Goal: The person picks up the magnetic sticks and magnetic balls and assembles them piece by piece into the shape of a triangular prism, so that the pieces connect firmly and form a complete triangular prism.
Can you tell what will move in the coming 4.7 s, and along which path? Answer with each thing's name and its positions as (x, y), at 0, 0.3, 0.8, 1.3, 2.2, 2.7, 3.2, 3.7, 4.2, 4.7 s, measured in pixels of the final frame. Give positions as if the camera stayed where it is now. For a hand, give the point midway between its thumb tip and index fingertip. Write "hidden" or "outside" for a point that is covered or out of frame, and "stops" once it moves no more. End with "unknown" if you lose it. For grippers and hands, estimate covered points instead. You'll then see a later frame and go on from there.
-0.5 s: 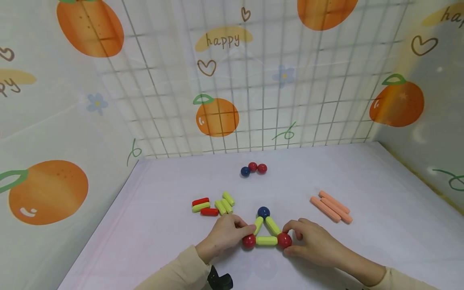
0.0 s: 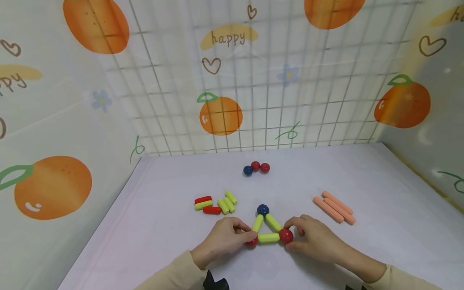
short red magnetic stick: (212, 210) (212, 210) (212, 210) (212, 210) (212, 211) (213, 216) (228, 217) (239, 217) (248, 222) (251, 226)
left hand: (252, 234) (248, 236) (245, 231) (210, 213) (207, 217) (209, 221) (223, 220) (238, 224) (247, 226) (249, 232)
right hand: (283, 239) (282, 238) (280, 238) (281, 236) (280, 236) (280, 236) (280, 235) (280, 235) (280, 235) (283, 229)

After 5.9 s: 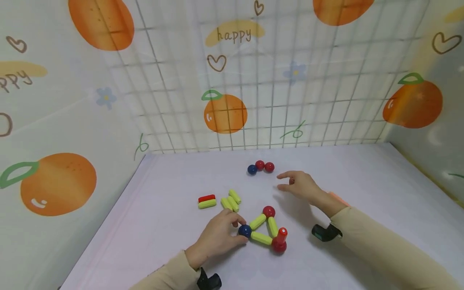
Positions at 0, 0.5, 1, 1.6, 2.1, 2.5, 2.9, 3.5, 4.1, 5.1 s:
short red magnetic stick: (281, 236) (283, 235) (283, 232) (284, 232) (284, 231) stops
red magnetic ball: (270, 168) (268, 167) (269, 167) (272, 165) (282, 186) (287, 204) (292, 214) (290, 218) stops
left hand: (245, 233) (246, 235) (246, 236) (247, 235) (246, 235) (248, 234) (248, 233) (249, 232) (249, 233) (203, 206)
right hand: (276, 183) (269, 166) (268, 168) (271, 168) (279, 188) (284, 207) (287, 217) (286, 222) stops

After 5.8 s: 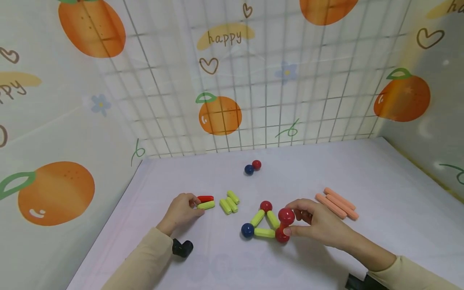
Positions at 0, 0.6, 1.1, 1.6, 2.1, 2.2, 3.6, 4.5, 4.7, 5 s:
triangle of yellow sticks and magnetic balls: (265, 224) (265, 224) (265, 224) (265, 224) (265, 224) (265, 224) (267, 225) (272, 225) (274, 223) (279, 220)
short red magnetic stick: (283, 226) (284, 226) (283, 224) (283, 224) (284, 227) (284, 227) (287, 225) (291, 226) (293, 223) (299, 220)
red magnetic ball: (286, 216) (286, 216) (286, 213) (286, 213) (287, 216) (287, 217) (289, 214) (293, 214) (295, 213) (301, 210)
short yellow magnetic stick: (206, 205) (207, 205) (220, 206) (239, 210) (250, 220) (250, 222) (251, 223) (256, 222) (257, 220) (262, 216)
left hand: (200, 209) (202, 210) (216, 211) (236, 216) (249, 226) (250, 228) (251, 227) (256, 229) (258, 227) (262, 223)
right hand: (282, 222) (281, 222) (281, 219) (281, 219) (283, 223) (283, 223) (285, 224) (289, 233) (291, 232) (299, 218)

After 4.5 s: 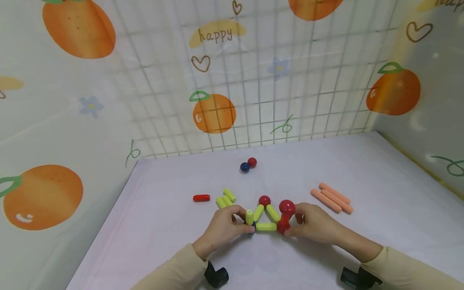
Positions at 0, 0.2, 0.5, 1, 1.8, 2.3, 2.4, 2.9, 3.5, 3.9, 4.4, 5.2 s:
triangle of yellow sticks and magnetic balls: (266, 219) (268, 217) (273, 214) stops
short red magnetic stick: (285, 219) (287, 217) (292, 213) (293, 211) (293, 211) (294, 210) (294, 210) (292, 210) stops
red magnetic ball: (287, 208) (289, 206) (294, 203) (295, 201) (296, 202) (297, 201) (297, 201) (296, 200) stops
short yellow magnetic stick: (249, 217) (251, 215) (256, 211) stops
blue magnetic ball: (245, 167) (245, 167) (245, 167) (245, 167) (244, 166) (244, 165) (245, 165) (251, 169) (258, 196) stops
left hand: (250, 224) (252, 222) (257, 217) (247, 198) (245, 167) (243, 166) (244, 166) (251, 170) (257, 196) stops
right hand: (283, 227) (285, 225) (292, 211) (292, 203) (293, 204) (293, 203) (294, 203) (292, 202) stops

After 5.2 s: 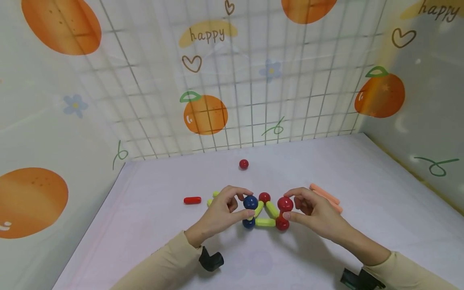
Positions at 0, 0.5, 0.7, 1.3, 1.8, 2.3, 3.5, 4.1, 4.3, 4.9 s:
long peach magnetic stick: (330, 203) (330, 203) (330, 203) (327, 201) (327, 201) (327, 201) (295, 201) (273, 216) stops
right hand: (282, 206) (315, 197) (326, 198) (335, 207) (335, 211) (335, 211) (308, 213) (285, 227) (283, 227) (281, 229)

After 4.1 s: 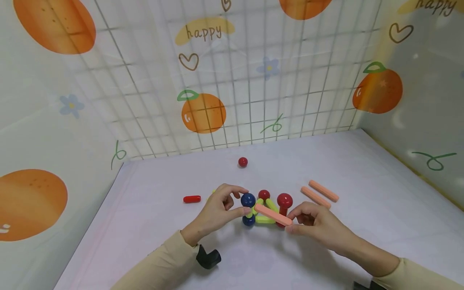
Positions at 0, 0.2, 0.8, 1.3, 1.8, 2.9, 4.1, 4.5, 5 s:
left hand: (248, 201) (247, 201) (247, 201) (247, 202) (247, 201) (246, 201) (208, 193) (185, 198) (186, 200)
right hand: (286, 225) (284, 225) (282, 226) (280, 220) (277, 217) (279, 202) stops

